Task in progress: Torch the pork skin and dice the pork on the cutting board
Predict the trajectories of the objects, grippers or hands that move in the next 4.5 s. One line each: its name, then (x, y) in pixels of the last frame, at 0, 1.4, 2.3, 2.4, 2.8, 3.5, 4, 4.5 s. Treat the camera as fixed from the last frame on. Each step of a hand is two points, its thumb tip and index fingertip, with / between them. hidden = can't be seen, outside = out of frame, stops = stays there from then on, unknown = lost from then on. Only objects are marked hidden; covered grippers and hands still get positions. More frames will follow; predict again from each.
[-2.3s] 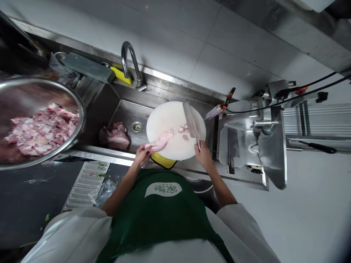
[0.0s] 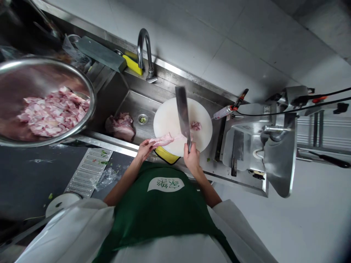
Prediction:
steel cleaver: (183, 114) (184, 145) (198, 115) (192, 110) (192, 128) (185, 114) (179, 126) (167, 126)
long pork strip: (162, 140) (160, 140) (169, 133) (168, 134) (169, 133) (168, 134) (164, 136) (162, 136)
left hand: (157, 141)/(153, 142) (151, 134)/(145, 135) (159, 135)/(156, 135) stops
right hand: (185, 145)/(186, 144) (187, 160)/(186, 161) (197, 144)/(199, 144) (190, 144)/(193, 142) (197, 144)/(197, 147) (190, 138)/(192, 137) (185, 143)/(185, 144) (172, 146)/(175, 145)

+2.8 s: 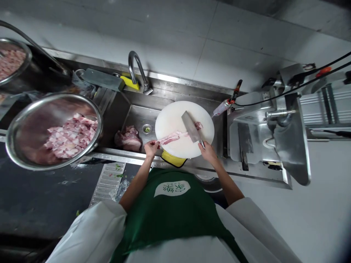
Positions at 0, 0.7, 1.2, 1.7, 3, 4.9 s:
steel cleaver: (191, 128) (182, 117) (179, 128) (167, 131) (170, 143) (199, 132)
long pork strip: (171, 137) (170, 138) (167, 141) (165, 141) (164, 143) hidden
left hand: (159, 141)/(158, 142) (161, 139)/(158, 141) (160, 140)/(157, 142) (161, 140)/(158, 142) (165, 142)/(166, 143) (201, 131)/(198, 122)
right hand: (199, 143)/(201, 146) (190, 138)/(192, 136) (188, 144)/(188, 145) (175, 149)/(178, 148) (181, 161)/(183, 160) (201, 147)/(203, 150)

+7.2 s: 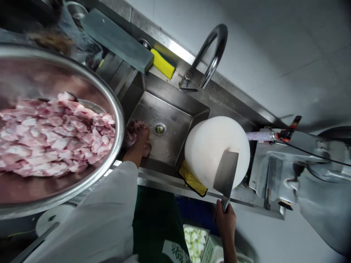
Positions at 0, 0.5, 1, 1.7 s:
steel cleaver: (226, 175) (226, 176) (226, 157) (224, 158)
right hand: (218, 200)/(220, 210) (220, 201)/(222, 209) (225, 183)/(228, 181) (223, 182)/(225, 179)

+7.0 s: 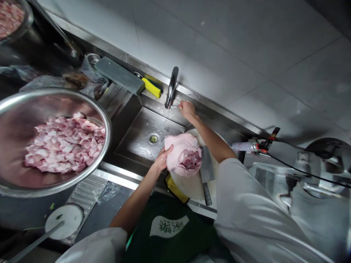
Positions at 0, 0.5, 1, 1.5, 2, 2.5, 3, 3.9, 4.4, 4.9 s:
steel cleaver: (207, 169) (207, 169) (207, 169) (208, 166) (233, 188) (243, 198) (184, 150) (190, 149) (187, 153) (199, 156)
large skin-on pork leg: (183, 154) (184, 152) (184, 154) (186, 156) (217, 167) (195, 170) (192, 170) (189, 167) (190, 169) (188, 164)
left hand: (174, 146)/(175, 144) (182, 144)/(181, 141) (179, 145)/(180, 140) (178, 146)/(184, 142) (205, 155)/(209, 149) (179, 158)/(176, 156) (181, 174)/(181, 173) (179, 172)/(179, 171) (176, 171)/(177, 170) (176, 172)/(177, 171)
right hand: (179, 109)/(180, 111) (192, 147)/(189, 153) (196, 156)/(197, 159) (207, 184)/(205, 179) (229, 213)/(231, 200) (238, 218)/(233, 216) (191, 166)/(194, 163) (193, 163)/(196, 161) (193, 164)/(194, 162) (198, 172)/(200, 170)

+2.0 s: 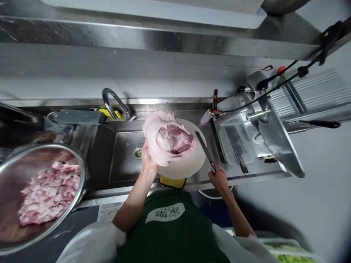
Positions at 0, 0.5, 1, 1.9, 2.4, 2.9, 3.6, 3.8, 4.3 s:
steel cleaver: (205, 150) (207, 151) (150, 143) (156, 140) (155, 144) (164, 141) (164, 146) (167, 142) (164, 141)
large skin-on pork leg: (168, 138) (170, 154) (166, 155) (165, 154) (166, 155) (163, 153) stops
left hand: (148, 133)/(156, 129) (150, 151)/(150, 152) (160, 163)/(160, 162) stops
right hand: (211, 171)/(210, 161) (210, 168)/(211, 170) (163, 151)/(166, 149) (165, 149)/(168, 147) (164, 150)/(167, 148) (171, 154)/(173, 152) (170, 157)/(173, 155) (171, 155)/(174, 153) (170, 153)/(173, 151)

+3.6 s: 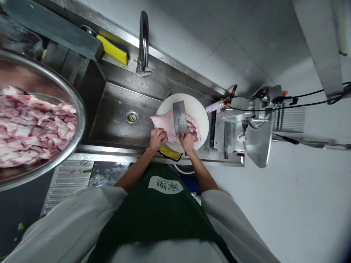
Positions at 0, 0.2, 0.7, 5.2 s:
steel cleaver: (180, 120) (185, 117) (184, 115) (209, 134)
left hand: (166, 135)/(167, 134) (166, 135)/(167, 134) (166, 135)/(167, 134) (162, 146)/(158, 147)
right hand: (182, 132)/(184, 131) (185, 130)/(186, 129) (184, 128)/(186, 127) (208, 145)/(206, 146)

